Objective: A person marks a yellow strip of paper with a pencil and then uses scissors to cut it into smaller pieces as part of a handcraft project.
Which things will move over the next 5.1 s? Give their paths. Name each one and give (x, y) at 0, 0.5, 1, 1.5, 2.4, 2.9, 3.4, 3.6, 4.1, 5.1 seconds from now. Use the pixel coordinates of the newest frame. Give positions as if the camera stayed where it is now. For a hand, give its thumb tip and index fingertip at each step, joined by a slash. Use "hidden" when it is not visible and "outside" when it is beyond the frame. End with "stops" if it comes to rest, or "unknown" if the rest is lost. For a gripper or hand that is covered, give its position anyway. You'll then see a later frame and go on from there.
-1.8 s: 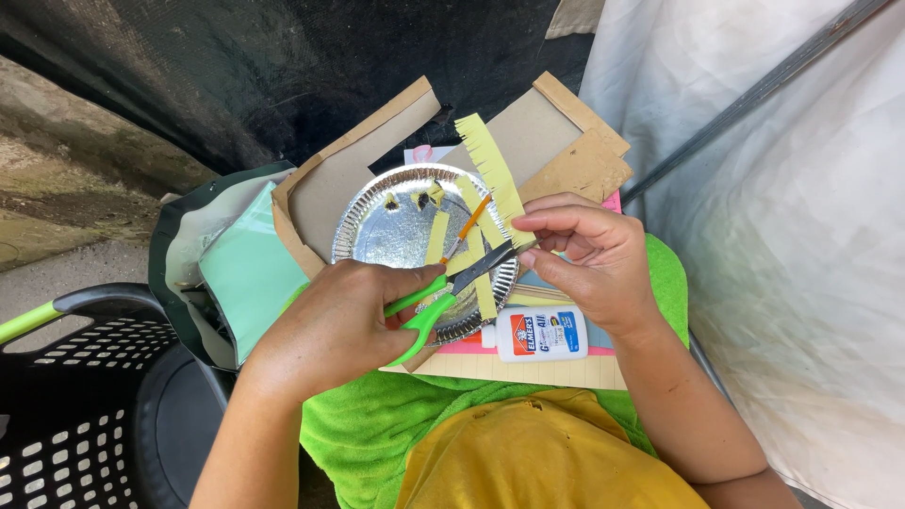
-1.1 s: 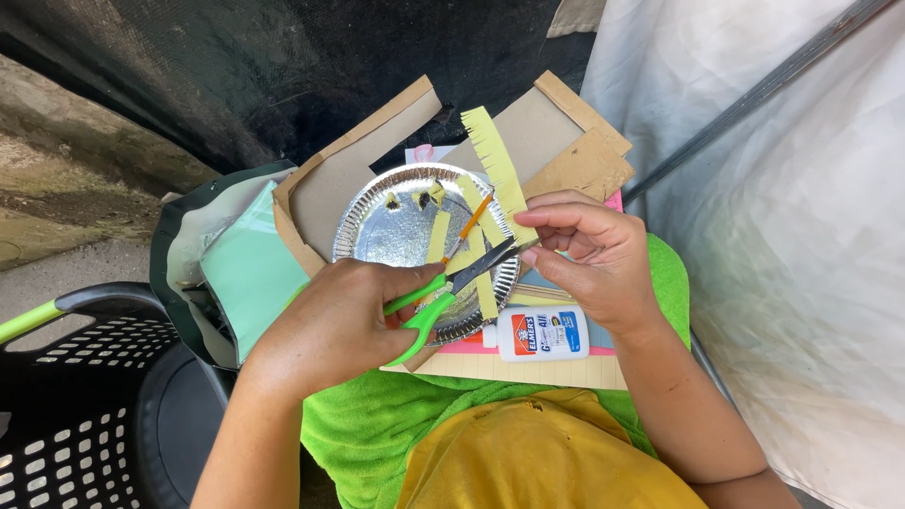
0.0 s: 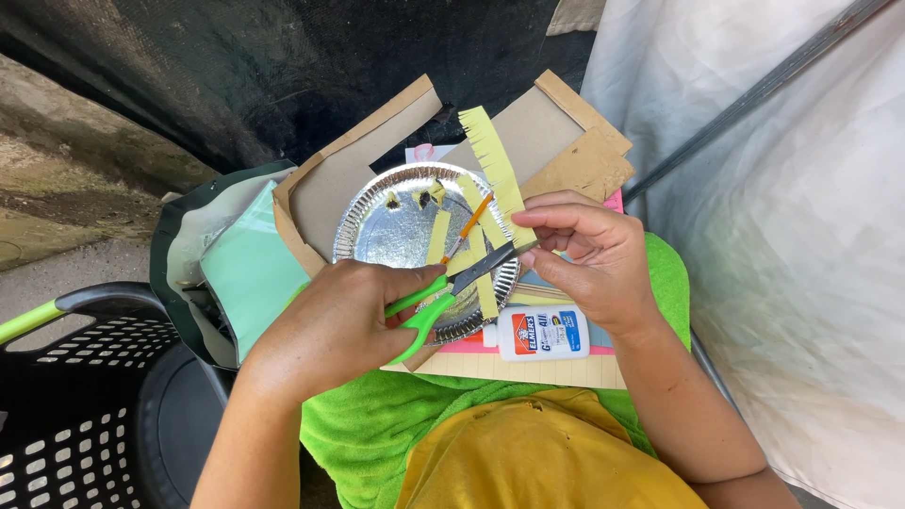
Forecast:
left hand: (396, 331)/(437, 274) (393, 327)/(437, 275) (397, 331)/(438, 275) (396, 335)/(435, 276) (416, 343)/(435, 280) (403, 339)/(436, 278) (391, 330)/(437, 279) (405, 341)/(436, 278) (399, 335)/(433, 280) (411, 340)/(437, 276)

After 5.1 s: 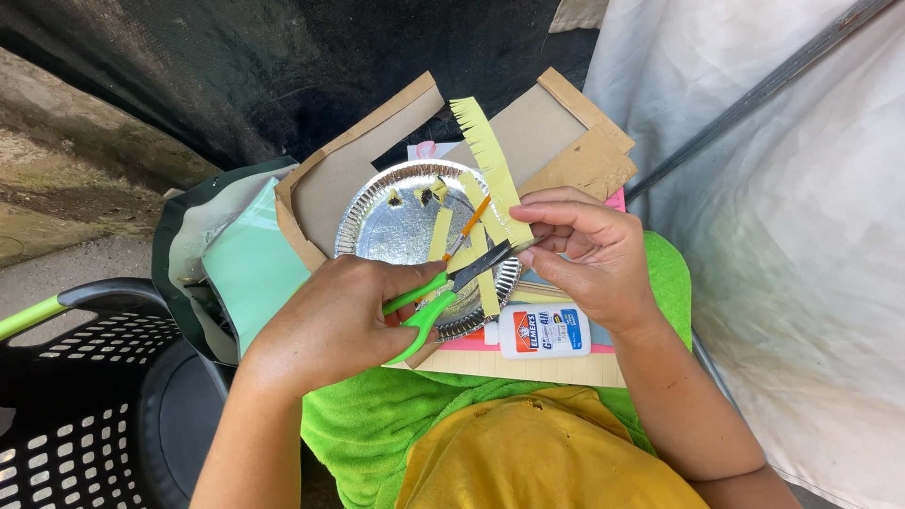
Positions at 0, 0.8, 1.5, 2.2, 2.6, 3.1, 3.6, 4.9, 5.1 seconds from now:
green-handled scissors: (452, 280) (448, 281) (452, 281) (449, 283) (445, 286) (450, 285) (446, 286) (405, 250) (405, 249)
fringed yellow paper strip: (493, 168) (493, 168) (491, 169) (491, 168) (493, 167) (490, 169) (492, 166) (526, 164) (517, 203)
left hand: (412, 337)/(439, 274) (398, 336)/(437, 271) (395, 328)/(436, 274) (390, 330)/(436, 275) (393, 341)/(436, 278) (406, 338)/(435, 278) (405, 343)/(433, 276) (416, 299)/(379, 295) (416, 294)/(383, 312)
right hand: (525, 261)/(518, 214) (525, 261)/(518, 212) (523, 263)/(516, 214) (523, 264)/(516, 214) (527, 264)/(518, 212) (522, 267)/(513, 214) (522, 266)/(516, 211) (550, 232)/(543, 194) (537, 242)/(531, 213)

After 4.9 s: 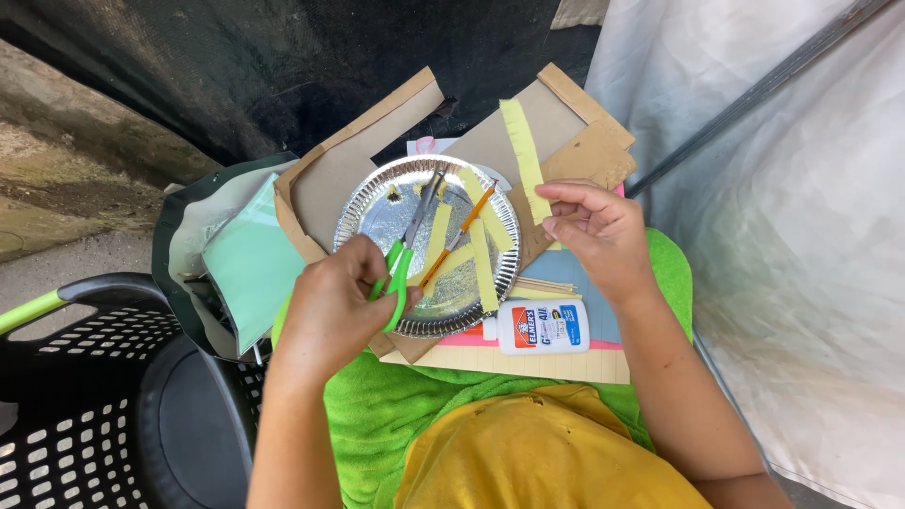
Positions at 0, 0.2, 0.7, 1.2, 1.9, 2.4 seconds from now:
green-handled scissors: (404, 247) (405, 247) (390, 256) (392, 268) (407, 261) (408, 260)
fringed yellow paper strip: (526, 161) (517, 200) (494, 221) stops
left hand: (416, 296)/(378, 292) (416, 292)/(383, 309) (390, 293)/(371, 289) (394, 306)/(376, 294) stops
right hand: (550, 229)/(542, 191) (536, 239)/(531, 211) (528, 259)/(519, 233) (532, 256)/(525, 231) (620, 265)/(623, 230) (598, 281)/(605, 247)

